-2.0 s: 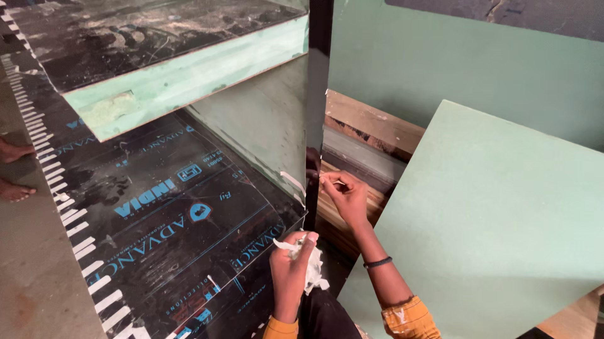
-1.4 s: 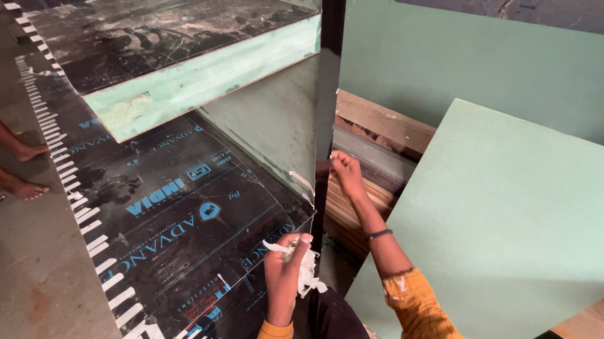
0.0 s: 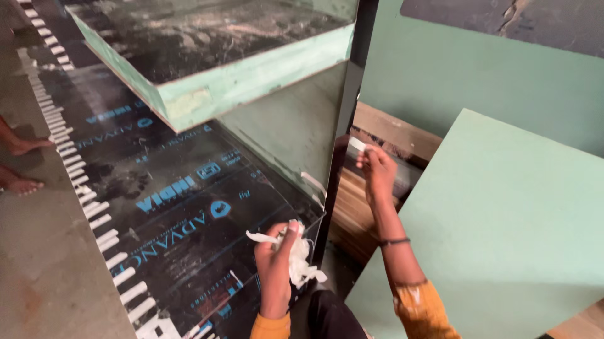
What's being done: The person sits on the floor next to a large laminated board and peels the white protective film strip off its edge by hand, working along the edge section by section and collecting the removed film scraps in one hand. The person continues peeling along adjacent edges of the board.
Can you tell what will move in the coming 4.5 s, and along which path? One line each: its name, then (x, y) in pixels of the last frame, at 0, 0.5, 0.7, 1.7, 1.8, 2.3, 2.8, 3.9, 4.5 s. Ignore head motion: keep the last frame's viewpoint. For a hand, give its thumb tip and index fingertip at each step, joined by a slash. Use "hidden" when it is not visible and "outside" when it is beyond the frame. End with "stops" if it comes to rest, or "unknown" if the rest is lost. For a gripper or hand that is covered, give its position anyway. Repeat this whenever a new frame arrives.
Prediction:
crumpled wad of white tape scraps: (297, 256) (296, 243) (294, 250) (298, 232) (336, 233) (355, 264) (341, 252) (349, 268) (343, 272)
curled white tape strip: (313, 183) (313, 183) (313, 183) (313, 183) (313, 183) (313, 183) (313, 183) (313, 183) (296, 177)
left hand: (293, 224)/(300, 227) (291, 213)/(298, 212) (290, 218)/(297, 217) (287, 231)/(302, 214) (304, 250)/(320, 230) (304, 174)/(301, 171) (315, 207)/(304, 216) (304, 194)/(297, 190) (295, 185)/(296, 186)
right hand: (367, 149)/(360, 152) (360, 139)/(360, 136) (362, 104)/(363, 100) (276, 252)/(291, 227) (330, 222)/(338, 217) (357, 249)/(352, 252) (337, 239)/(339, 232) (345, 254)/(343, 251) (337, 259)/(336, 256)

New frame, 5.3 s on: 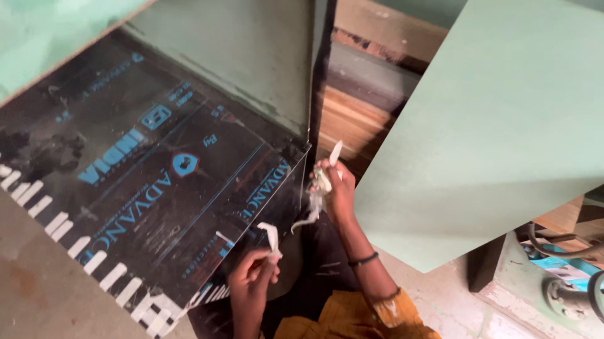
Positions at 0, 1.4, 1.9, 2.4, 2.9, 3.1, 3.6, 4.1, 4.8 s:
crumpled wad of white tape scraps: (322, 182) (306, 262) outside outside outside (208, 332) (216, 304) (215, 304) outside
left hand: (275, 255)/(278, 252) (256, 321)/(256, 283) outside/(211, 336) (223, 330)/outside (222, 318)/(206, 320) (211, 307)/(205, 308) (215, 286)/(211, 293) (217, 282)/(212, 291) (199, 328)/(195, 330)
right hand: (326, 161)/(318, 163) (289, 272)/(288, 254) (239, 314)/(226, 295) (225, 287)/(214, 293) (219, 288)/(212, 285) (232, 295)/(225, 293) (261, 295)/(253, 292) (269, 288)/(262, 285) (264, 294)/(258, 290)

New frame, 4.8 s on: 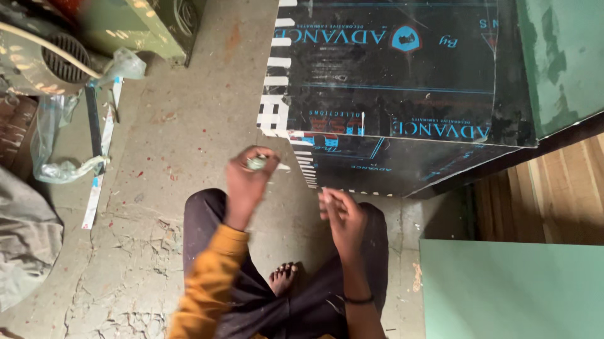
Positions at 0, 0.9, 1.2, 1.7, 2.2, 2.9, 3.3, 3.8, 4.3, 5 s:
crumpled wad of white tape scraps: (256, 163) (281, 168) (275, 167) (263, 146) (262, 177) (273, 172) (280, 175) (286, 179) (284, 184) (281, 186)
left hand: (276, 158)/(273, 156) (291, 156)/(299, 157) (288, 157)/(295, 156) (266, 129)/(273, 122) (273, 168)/(271, 174) (283, 165)/(285, 163) (293, 170)/(294, 167) (297, 181)/(301, 158) (295, 189)/(302, 149) (293, 191)/(302, 148)
right hand: (327, 198)/(326, 191) (306, 157)/(310, 159) (288, 170)/(291, 167) (323, 172)/(323, 164) (329, 172)/(327, 165) (328, 174)/(323, 167) (321, 175)/(320, 169) (316, 165)/(319, 160) (315, 156)/(319, 157) (318, 155)/(321, 158)

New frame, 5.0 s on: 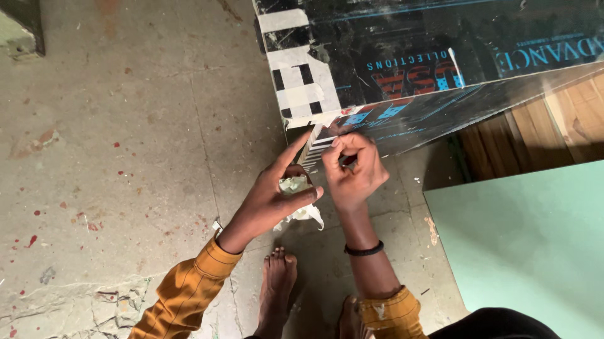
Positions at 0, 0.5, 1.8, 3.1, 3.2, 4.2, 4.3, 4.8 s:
crumpled wad of white tape scraps: (298, 196) (284, 158) (285, 187) (296, 155) (296, 156) (292, 153) (290, 148) (280, 185)
left hand: (321, 197)/(310, 133) (313, 154)/(304, 151) (289, 168)/(297, 167) (305, 129)/(303, 121) (303, 130)/(302, 123) (296, 127)/(298, 123) (287, 119)/(294, 115) (300, 159)/(300, 162)
right hand: (335, 137)/(344, 140) (298, 171)/(308, 170) (330, 148)/(337, 145) (328, 160)/(329, 153) (329, 160)/(329, 154) (320, 154)/(327, 153) (320, 154)/(325, 154) (305, 174)/(310, 171)

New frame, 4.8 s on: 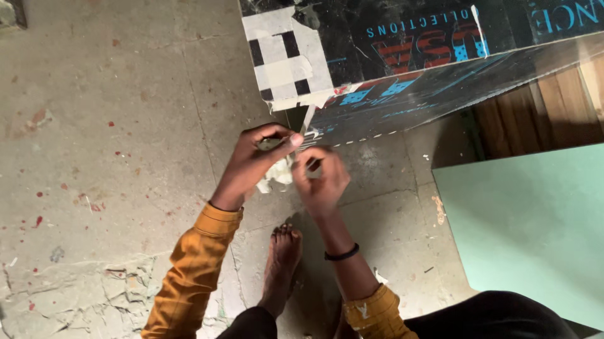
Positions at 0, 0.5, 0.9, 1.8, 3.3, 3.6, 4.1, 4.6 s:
crumpled wad of white tape scraps: (277, 168) (277, 161) (259, 129) (279, 166) (281, 168) (281, 172) (277, 165) (272, 139)
left hand: (297, 140)/(298, 142) (297, 136)/(293, 140) (254, 102)/(260, 91) (286, 138)/(291, 137) (293, 137)/(298, 134) (291, 147)/(294, 144) (295, 142)/(294, 140) (264, 110)/(269, 101)
right hand: (303, 156)/(308, 153) (291, 155)/(296, 150) (325, 145)/(325, 138) (327, 142)/(326, 136) (319, 153)/(317, 147) (319, 142)/(323, 141) (299, 163)/(304, 159) (309, 161)/(309, 152)

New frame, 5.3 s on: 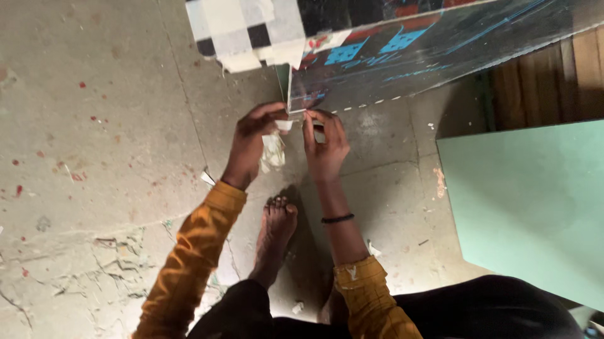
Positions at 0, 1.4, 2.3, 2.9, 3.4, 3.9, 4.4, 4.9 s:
crumpled wad of white tape scraps: (273, 150) (274, 119) (257, 123) (256, 129) (266, 152) (265, 132) (268, 110) (263, 131)
left hand: (274, 122)/(285, 105) (284, 81)/(289, 78) (279, 101)/(278, 92) (258, 107)/(262, 91) (280, 122)/(274, 133) (285, 105)/(288, 104) (264, 67)/(262, 59) (269, 97)/(276, 91)
right hand: (304, 118)/(308, 113) (318, 115)/(313, 110) (305, 115)/(307, 114) (298, 119)/(305, 119) (302, 112)/(308, 113) (297, 121)/(300, 119) (311, 107)/(302, 104) (309, 107)/(304, 107)

